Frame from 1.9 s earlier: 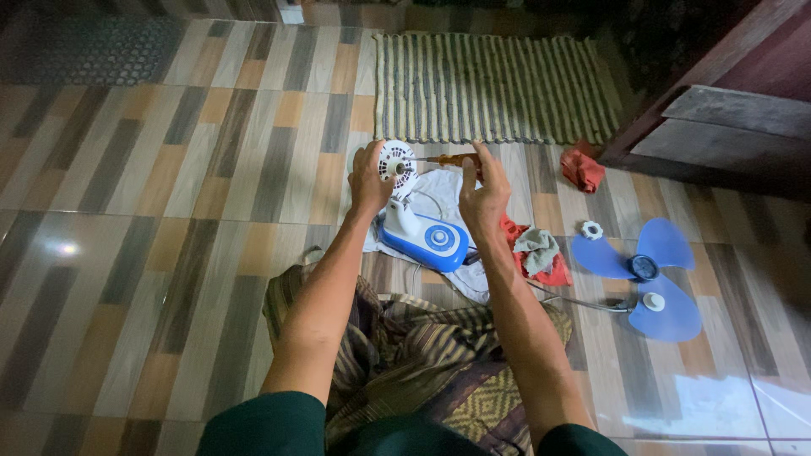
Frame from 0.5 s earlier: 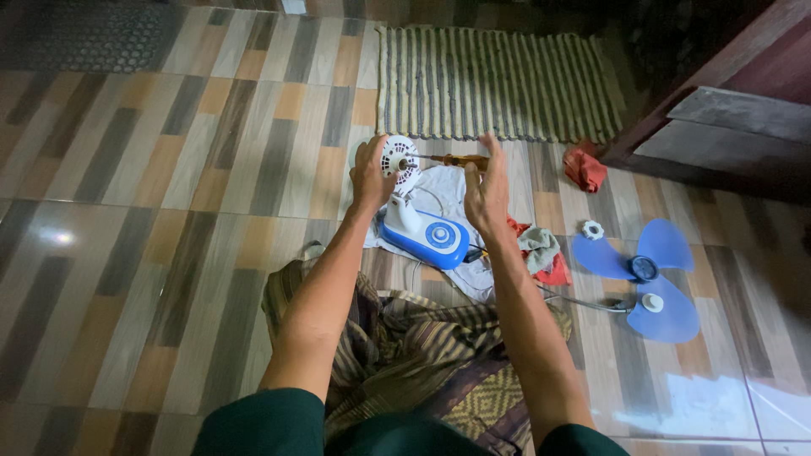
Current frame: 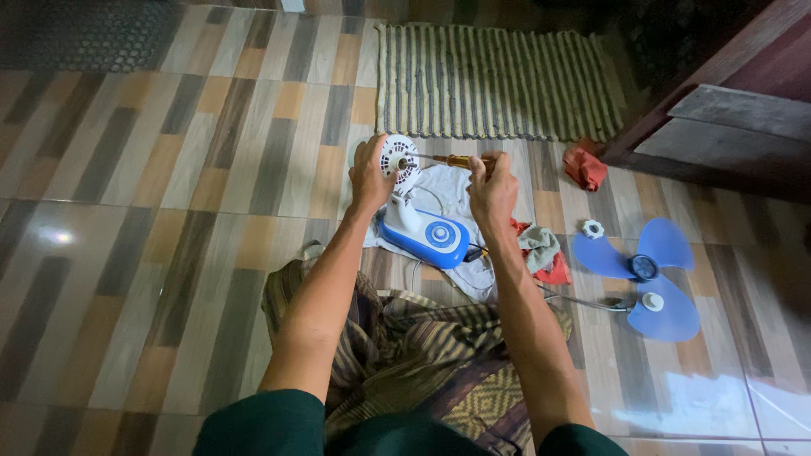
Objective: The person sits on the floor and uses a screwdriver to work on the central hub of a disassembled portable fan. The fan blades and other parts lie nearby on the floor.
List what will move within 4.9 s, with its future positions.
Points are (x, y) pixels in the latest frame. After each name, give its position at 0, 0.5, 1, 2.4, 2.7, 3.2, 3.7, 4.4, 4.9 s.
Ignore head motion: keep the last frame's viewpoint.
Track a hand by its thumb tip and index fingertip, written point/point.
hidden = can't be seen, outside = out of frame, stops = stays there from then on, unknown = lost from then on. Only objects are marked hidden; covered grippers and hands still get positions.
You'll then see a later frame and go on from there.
right hand: (474, 160)/(485, 159) (474, 157)/(482, 136) (482, 160)/(493, 140) (478, 152)/(489, 145) (471, 163)/(476, 141) (471, 155)/(486, 152) (469, 158)/(479, 143) stops

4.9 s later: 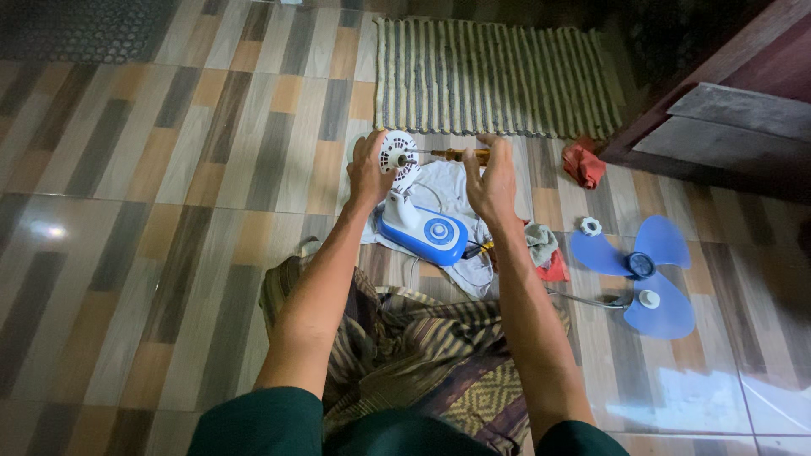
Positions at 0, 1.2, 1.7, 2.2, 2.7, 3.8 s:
amber-handled screwdriver: (451, 155) (447, 152) (448, 153) (450, 154) (448, 153) (482, 163)
right hand: (470, 152)/(482, 139) (459, 148)/(473, 139) (461, 160)/(470, 136) (469, 150)/(483, 137) (460, 149)/(475, 145) (475, 151)/(490, 156)

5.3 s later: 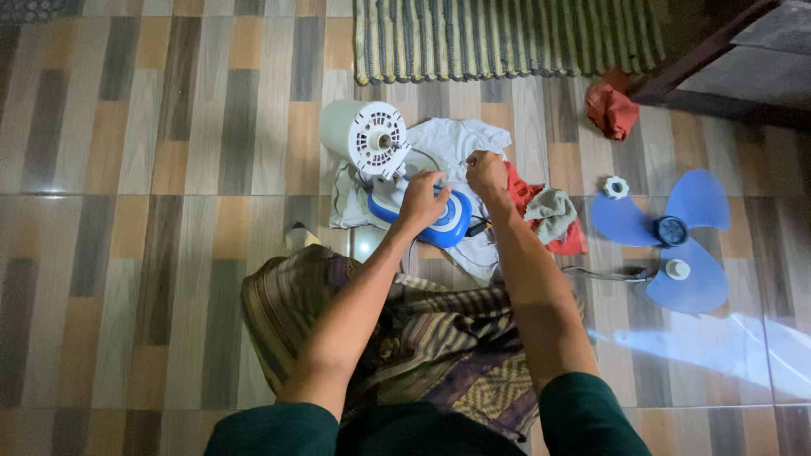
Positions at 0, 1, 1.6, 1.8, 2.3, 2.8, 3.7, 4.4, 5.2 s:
amber-handled screwdriver: (475, 165) hidden (460, 150) (448, 160) (430, 172) (427, 173) (430, 174) (413, 169) (407, 169)
left hand: (448, 189)/(442, 175) (444, 189)/(440, 176) (442, 179)/(436, 167) (434, 175)/(429, 167) (418, 168)/(419, 166) (415, 166)/(417, 168) (405, 160)/(410, 166) (375, 150)/(374, 153) (383, 146)/(382, 128)
right hand: (472, 162)/(468, 161) (464, 166)/(464, 163) (454, 149)/(451, 144) (441, 160)/(439, 153) (425, 173)/(421, 168) (420, 174)/(417, 167) (410, 173)/(414, 167) (401, 162)/(405, 157) (395, 161)/(398, 156)

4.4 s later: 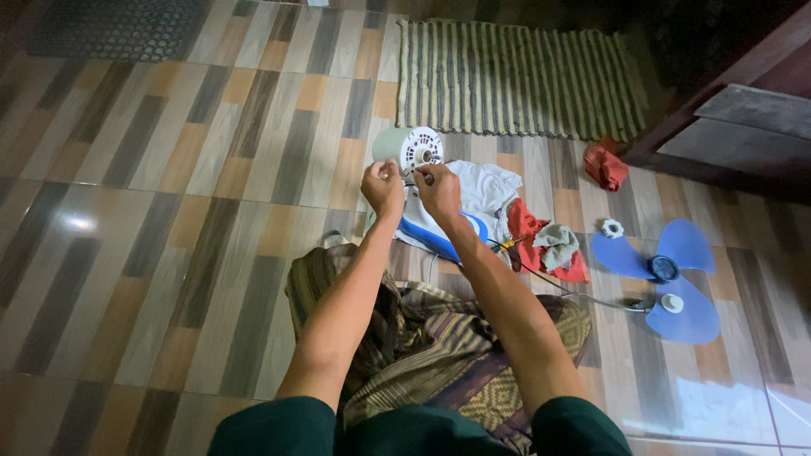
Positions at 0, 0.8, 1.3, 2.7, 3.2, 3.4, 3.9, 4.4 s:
amber-handled screwdriver: (428, 181) (422, 180) (422, 178) (421, 179) (422, 178) (424, 180) (433, 230) (451, 221)
left hand: (391, 159)/(389, 164) (400, 156)/(400, 138) (402, 157)/(402, 140) (402, 157)/(401, 142) (404, 162)/(401, 139) stops
right hand: (416, 173)/(420, 169) (411, 171)/(414, 166) (411, 169)/(414, 167) (415, 170)/(416, 169) (414, 167)/(418, 167) (415, 168)/(420, 170) (418, 170)/(423, 175) (451, 189)/(453, 173)

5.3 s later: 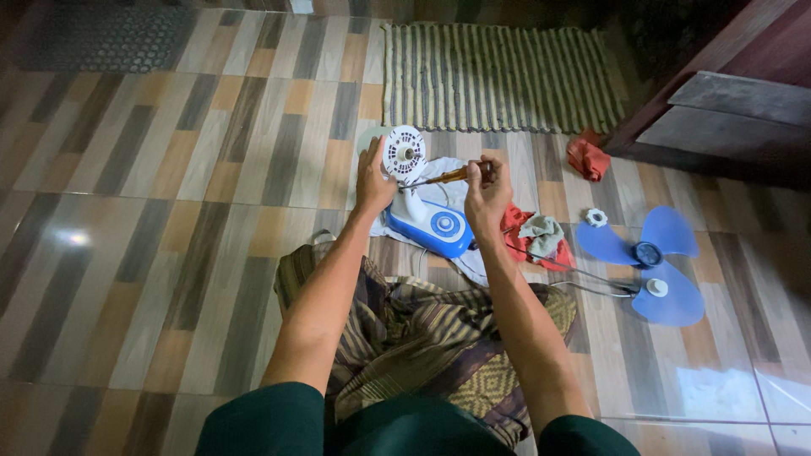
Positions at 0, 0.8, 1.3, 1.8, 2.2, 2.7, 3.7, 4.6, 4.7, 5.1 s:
amber-handled screwdriver: (446, 177) (446, 160) (446, 160) (443, 160) (438, 162) (435, 160) (431, 165) stops
left hand: (390, 175)/(381, 134) (390, 174)/(381, 134) (390, 175)/(382, 135) (391, 174)/(382, 135) (391, 166)/(381, 135) (387, 165)/(379, 136) (391, 147)/(379, 137) stops
right hand: (473, 165)/(481, 158) (479, 154)/(488, 149) (477, 154)/(487, 148) (469, 156)/(479, 147) (456, 163)/(465, 152) (446, 161)/(459, 152) (445, 167)/(456, 154) (445, 158)/(460, 153) (441, 160)/(459, 153) (443, 162)/(453, 141)

